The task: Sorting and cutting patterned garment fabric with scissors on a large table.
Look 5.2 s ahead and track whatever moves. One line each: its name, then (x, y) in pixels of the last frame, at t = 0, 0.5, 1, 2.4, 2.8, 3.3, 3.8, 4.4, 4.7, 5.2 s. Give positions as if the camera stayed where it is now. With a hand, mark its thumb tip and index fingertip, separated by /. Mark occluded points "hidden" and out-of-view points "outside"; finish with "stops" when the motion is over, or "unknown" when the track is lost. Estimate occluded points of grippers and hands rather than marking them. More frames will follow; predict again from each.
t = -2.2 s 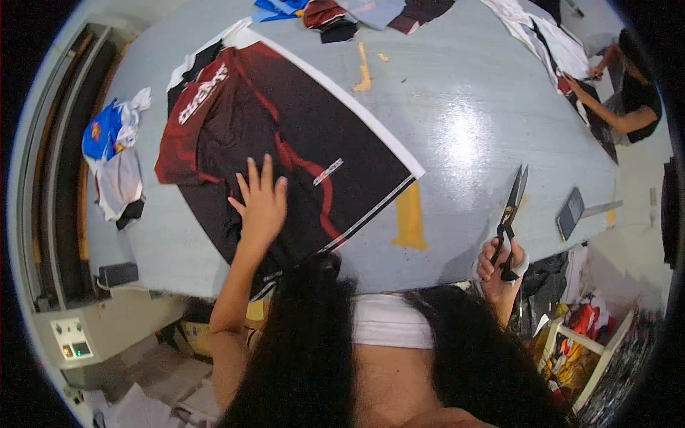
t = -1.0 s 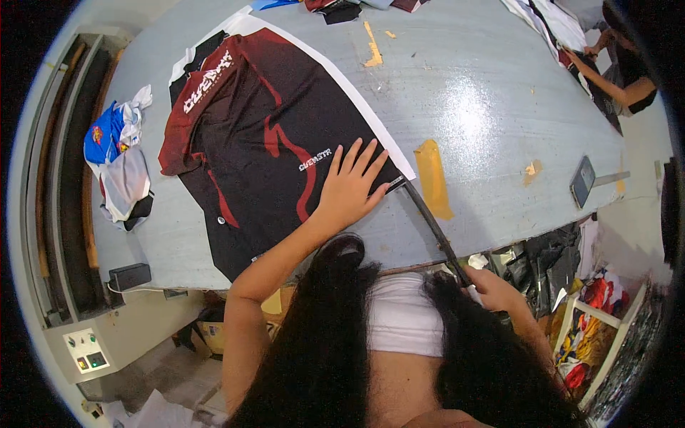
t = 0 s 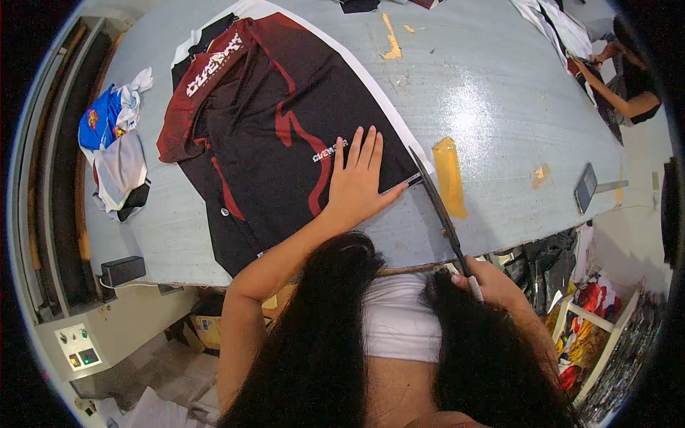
large black scissors: (449, 230) (448, 228) (441, 226) (429, 212) (430, 203) (426, 192) (427, 191) (420, 177) (420, 175) (416, 170)
left hand: (403, 185)/(379, 135) (405, 185)/(379, 135) (403, 188)/(382, 143) (412, 208)/(404, 180) unknown
right hand: (453, 279)/(462, 269) (449, 277)/(458, 269) (451, 286)/(447, 268) (436, 258)/(444, 257) (434, 247)/(448, 251) (432, 242)/(446, 245) (431, 236)/(445, 242) (423, 217)/(437, 222) (426, 210)/(442, 223) (420, 197)/(436, 216)

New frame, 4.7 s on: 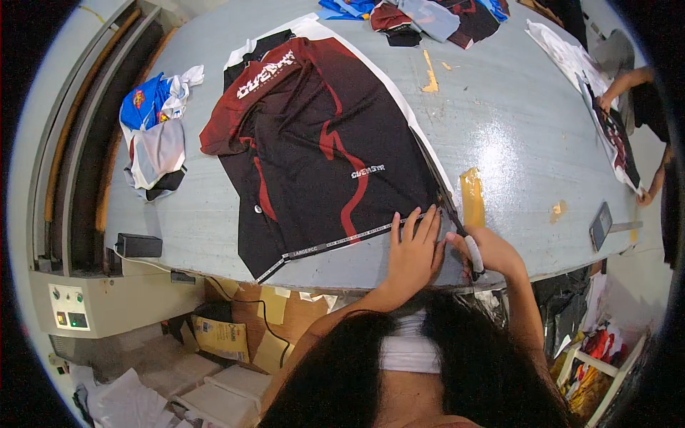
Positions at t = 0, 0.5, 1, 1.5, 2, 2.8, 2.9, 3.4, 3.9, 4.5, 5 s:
large black scissors: (446, 200) (444, 194) (442, 180) (439, 171) (438, 175) (440, 177) (440, 175) (442, 176) (438, 166) (433, 160) (427, 150)
left hand: (441, 243)/(437, 213) (441, 244)/(437, 216) (444, 242)/(439, 213) (477, 307)/(491, 285) (421, 213)/(421, 189) unknown
right hand: (449, 232)/(463, 250) (446, 219)/(458, 241) (443, 202)/(463, 228) (440, 197)/(456, 219) (454, 194)/(442, 203) (451, 208)/(447, 216) (452, 208)/(446, 215) (450, 204)/(450, 214) (447, 194)/(447, 203) (439, 183)/(443, 196) (432, 172)/(439, 190)

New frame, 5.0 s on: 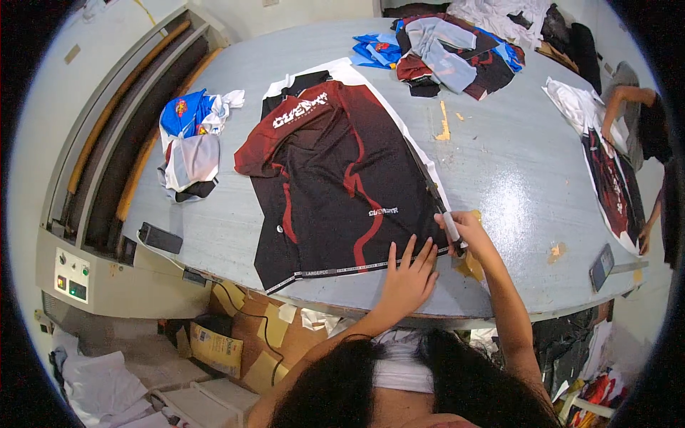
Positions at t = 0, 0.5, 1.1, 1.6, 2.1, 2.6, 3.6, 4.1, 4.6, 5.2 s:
large black scissors: (435, 194) (432, 189) (428, 179) (425, 169) (422, 163) (421, 162) (412, 143) (409, 136) (402, 130) (392, 119)
right hand: (437, 214)/(443, 231) (436, 210)/(442, 226) (432, 199)/(438, 216) (426, 187)/(434, 205) (422, 179)/(429, 196) (418, 177)/(431, 190) (412, 156)/(423, 172) (408, 149)/(421, 165) (402, 139)/(416, 156) (390, 127)/(408, 147)

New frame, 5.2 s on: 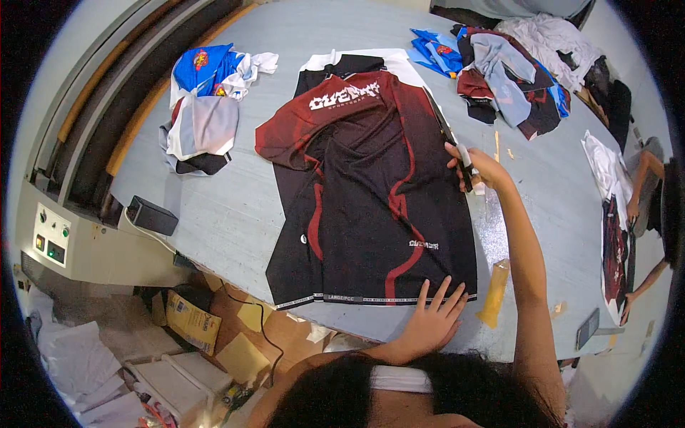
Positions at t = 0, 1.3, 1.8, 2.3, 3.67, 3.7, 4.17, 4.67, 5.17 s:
large black scissors: (448, 136) (520, 238) (550, 313) (554, 312) (491, 326) (491, 326) (492, 323) (489, 330) (485, 335)
black and maroon printed jersey panel: (366, 180) (379, 200) (394, 230) (381, 213) (415, 226) stops
left hand: (459, 322)/(465, 296) (469, 199)/(467, 178) (446, 330)/(441, 312) (521, 186)/(516, 163) (459, 267)/(477, 230) (459, 267)/(478, 230) unknown
right hand: (446, 145)/(455, 169) (522, 244)/(508, 257) (546, 328)/(533, 331) (550, 326)/(539, 326) (489, 362)/(486, 368) (490, 360)/(487, 367) (489, 356)/(492, 363) (485, 370)/(489, 369) (484, 372)/(484, 373)

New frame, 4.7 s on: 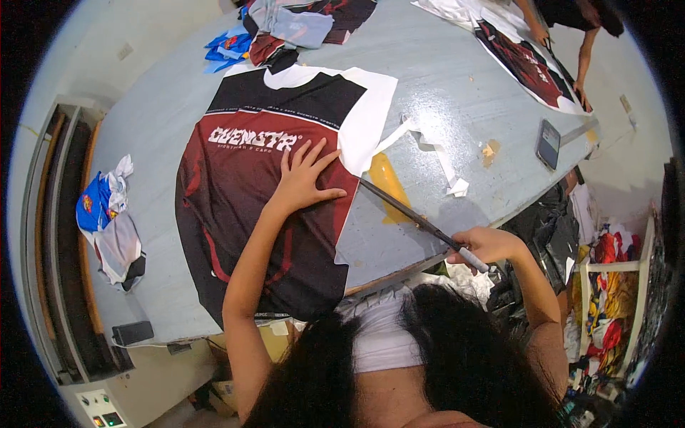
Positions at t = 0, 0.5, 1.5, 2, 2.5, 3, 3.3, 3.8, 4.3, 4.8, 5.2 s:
right hand: (450, 262)/(460, 256) (456, 263)/(460, 264) (459, 255)/(460, 263) stops

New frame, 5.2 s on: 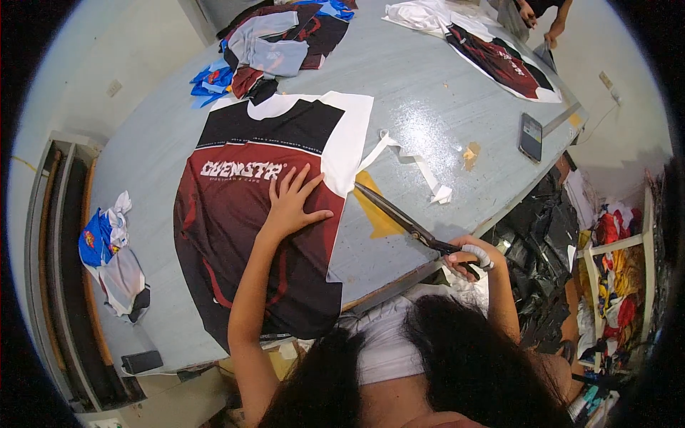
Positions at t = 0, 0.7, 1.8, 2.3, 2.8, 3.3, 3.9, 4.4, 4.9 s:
large black scissors: (421, 233) (421, 234) (423, 237) (423, 238) (409, 247) (400, 238) (401, 235) (400, 238) (395, 245)
right hand: (449, 256)/(455, 266) (451, 256)/(455, 264) (450, 258)/(455, 263) (447, 266)/(453, 267) (438, 277)/(448, 274) (419, 271)/(439, 265) (420, 271)/(442, 259) (417, 272)/(439, 263) (410, 281)/(433, 278)

